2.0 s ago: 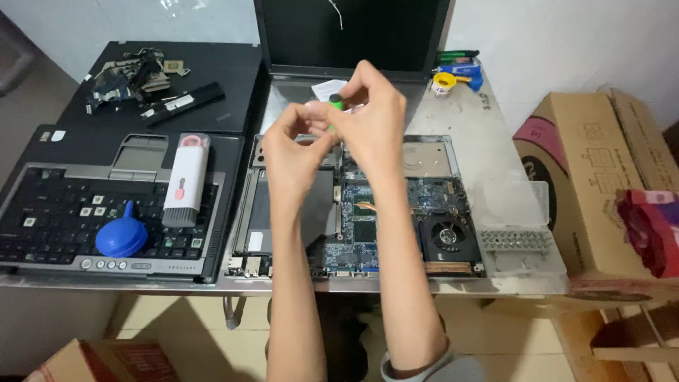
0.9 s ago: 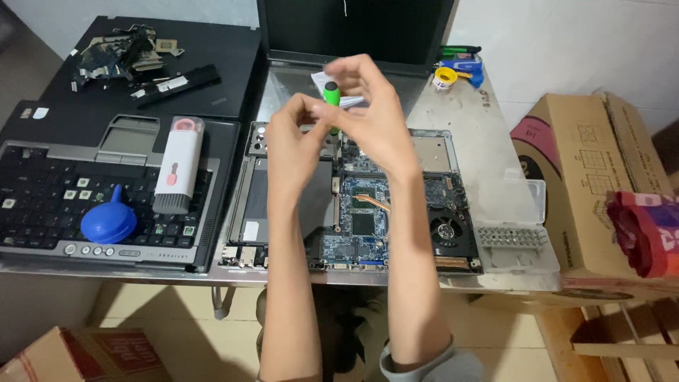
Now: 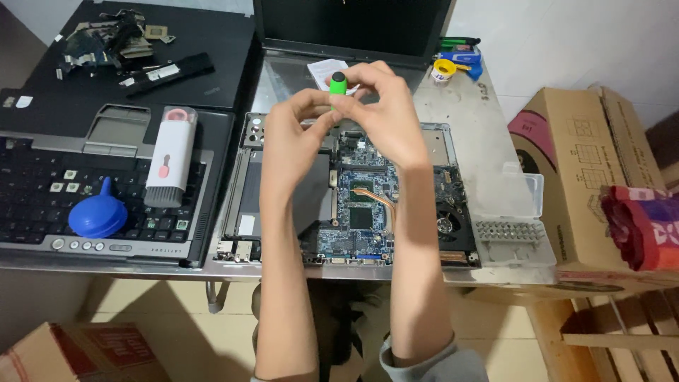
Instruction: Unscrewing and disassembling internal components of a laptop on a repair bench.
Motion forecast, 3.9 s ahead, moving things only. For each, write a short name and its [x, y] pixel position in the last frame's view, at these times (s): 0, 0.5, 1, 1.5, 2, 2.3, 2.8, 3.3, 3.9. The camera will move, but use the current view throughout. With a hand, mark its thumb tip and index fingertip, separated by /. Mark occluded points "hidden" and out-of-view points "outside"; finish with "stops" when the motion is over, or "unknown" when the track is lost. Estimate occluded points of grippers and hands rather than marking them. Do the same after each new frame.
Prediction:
green-handled screwdriver: [337, 98] [382, 79] [375, 84] [375, 85] [352, 85] [350, 86] [348, 79] [347, 79] [354, 76]
left hand: [338, 119]/[340, 104] [310, 96]/[309, 82] [268, 93]/[270, 74] [271, 94]/[272, 75] [275, 94]/[278, 76] [296, 96]/[303, 81] [331, 101]/[330, 72] [298, 99]/[293, 71] [294, 97]/[291, 72]
right hand: [335, 103]/[333, 81] [395, 49]/[405, 42] [375, 60]/[388, 56] [377, 60]/[388, 48] [352, 62]/[347, 48] [329, 71]/[361, 73] [340, 71]/[352, 54] [334, 88]/[344, 78] [333, 81]/[360, 73]

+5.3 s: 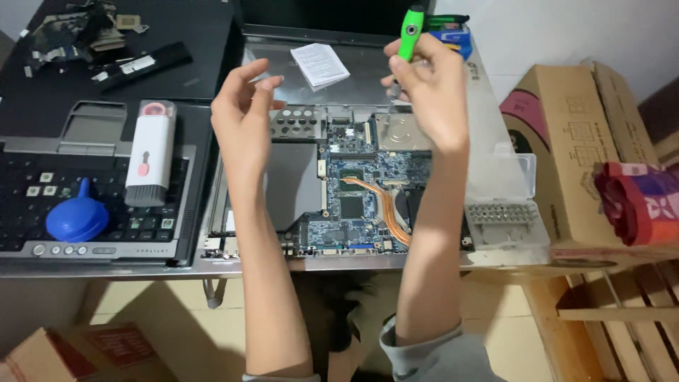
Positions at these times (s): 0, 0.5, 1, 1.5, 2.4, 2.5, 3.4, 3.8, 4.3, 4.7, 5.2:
green-handled screwdriver: [404, 57] [404, 77] [410, 75] [383, 93] [379, 92] [383, 89] [408, 104] [385, 92] [378, 78] [390, 72] [374, 74]
left hand: [268, 87]/[265, 63] [268, 89]/[268, 64] [269, 90]/[269, 65] [290, 88]/[292, 64] [307, 93]/[317, 75] [307, 93]/[317, 77] [299, 92]/[309, 76] stops
right hand: [394, 63]/[389, 50] [396, 80]/[395, 71] [400, 80]/[398, 73] [355, 107]/[388, 98] [376, 99]/[375, 73] [365, 103]/[382, 75] [383, 110]/[403, 59] [384, 107]/[389, 96] [374, 92]/[369, 74] [379, 74]/[375, 69] [365, 82]/[361, 75]

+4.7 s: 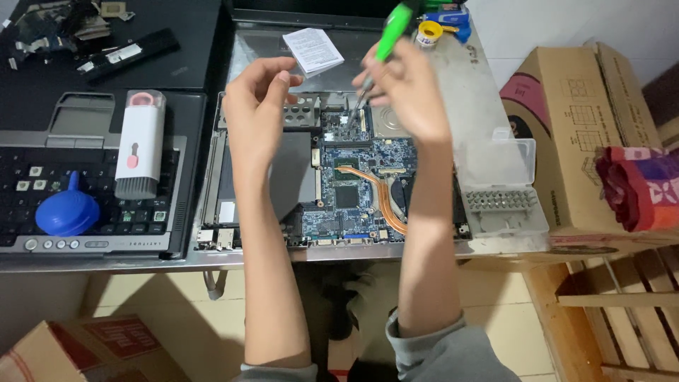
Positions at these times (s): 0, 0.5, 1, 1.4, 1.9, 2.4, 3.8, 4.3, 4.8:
green-handled screwdriver: [381, 56] [364, 59] [353, 61] [353, 62] [353, 61] [354, 62] [357, 101] [336, 106] [327, 105]
right hand: [369, 59]/[365, 54] [355, 67]/[350, 60] [341, 76]/[339, 58] [338, 77]/[340, 58] [342, 75]/[339, 62] [339, 76]/[340, 65] [345, 113]/[347, 91] [326, 120]/[324, 101] [318, 118]/[312, 97]

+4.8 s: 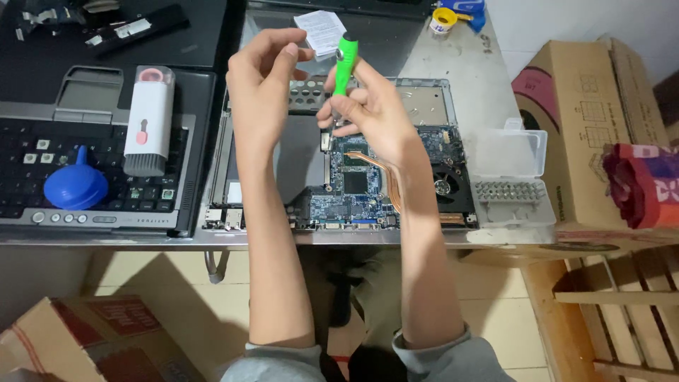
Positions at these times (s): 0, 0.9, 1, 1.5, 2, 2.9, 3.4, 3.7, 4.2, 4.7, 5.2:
green-handled screwdriver: [341, 87] [330, 97] [333, 99] [331, 93] [330, 97] [331, 87] [328, 86] [333, 97] [325, 83] [330, 115] [331, 126]
left hand: [293, 51]/[306, 34] [326, 48]/[354, 54] [328, 48]/[348, 58] [337, 65]/[356, 26] [325, 67]/[347, 61] [347, 94]/[332, 68] [348, 92]/[343, 67] [334, 81]/[340, 52] [328, 73]/[332, 44] [325, 101]/[335, 83] [328, 120]/[337, 96]
right hand: [331, 100]/[326, 78] [328, 122]/[326, 102] [327, 127]/[340, 101] [324, 103]/[324, 63] [344, 93]/[318, 69] [323, 111]/[331, 87] [323, 110]/[331, 96] [335, 110]/[317, 78] [329, 111]/[313, 86] [322, 150]/[318, 128] [327, 159]/[320, 145]

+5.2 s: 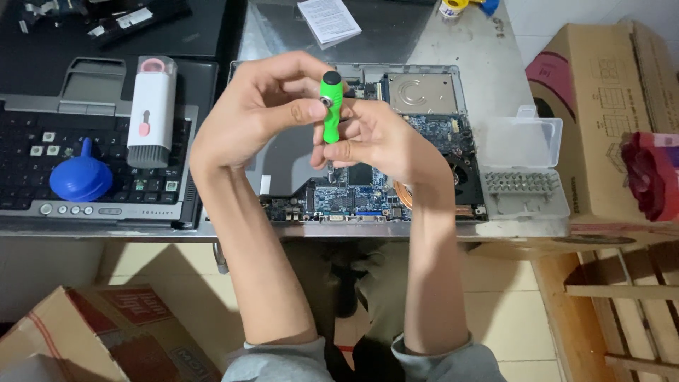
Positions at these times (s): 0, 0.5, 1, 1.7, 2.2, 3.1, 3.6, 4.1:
green-handled screwdriver: [331, 121] [331, 117] [335, 122] [328, 125] [334, 132] stops
left hand: [328, 114]/[337, 89] [330, 110]/[330, 82] [335, 121]/[337, 90] [333, 137]/[325, 109] [334, 155]/[338, 113] [355, 142]/[338, 113] [347, 106]/[364, 95] [343, 110]/[373, 99]
right hand: [327, 155]/[320, 140] [326, 147]/[317, 137] [333, 155]/[322, 142] [323, 165]/[316, 130] [333, 162]/[320, 118] [332, 161]/[322, 114] [332, 151]/[324, 103] [341, 139]/[339, 133]

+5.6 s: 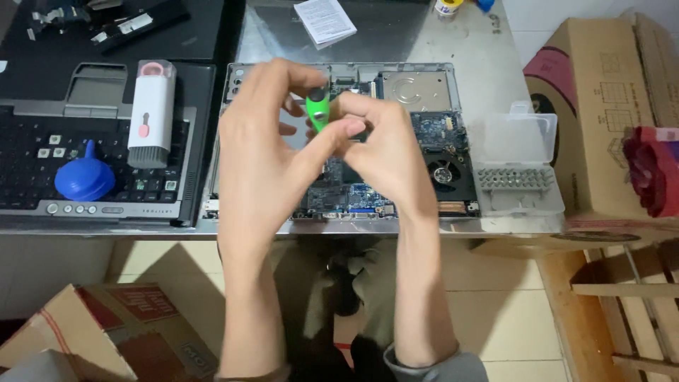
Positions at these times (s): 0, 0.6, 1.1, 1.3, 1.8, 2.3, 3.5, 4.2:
green-handled screwdriver: [319, 120] [331, 138] [331, 130] [330, 134] [313, 142] [319, 136] [322, 125] [322, 130]
left hand: [364, 124]/[323, 84] [322, 129]/[307, 115] [288, 118]/[331, 103] [349, 101]/[298, 80] [310, 110]/[297, 104] [311, 108]/[299, 102] [350, 145]/[309, 131] [324, 115]/[329, 88]
right hand: [322, 142]/[318, 134] [313, 163]/[318, 123] [319, 160]/[325, 134] [315, 163]/[313, 121] [316, 165]/[316, 128] [325, 160]/[320, 125] [333, 167]/[321, 153] [323, 161]/[313, 137]

